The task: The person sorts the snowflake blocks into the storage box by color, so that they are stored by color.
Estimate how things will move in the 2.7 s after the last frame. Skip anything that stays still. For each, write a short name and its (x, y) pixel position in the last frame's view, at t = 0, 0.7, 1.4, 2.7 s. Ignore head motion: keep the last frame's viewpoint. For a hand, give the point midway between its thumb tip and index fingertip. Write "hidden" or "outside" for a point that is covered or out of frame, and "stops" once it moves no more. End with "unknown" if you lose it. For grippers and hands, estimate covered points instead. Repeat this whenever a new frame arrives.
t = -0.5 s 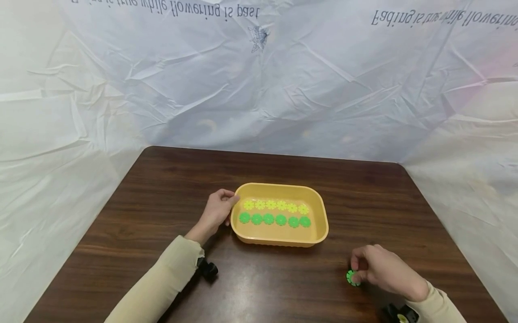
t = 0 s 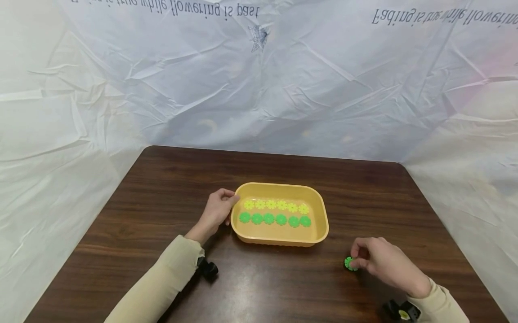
green snowflake block: (350, 264) (344, 209) (294, 210) hidden
right hand: (355, 267) (351, 212) (299, 212) unknown

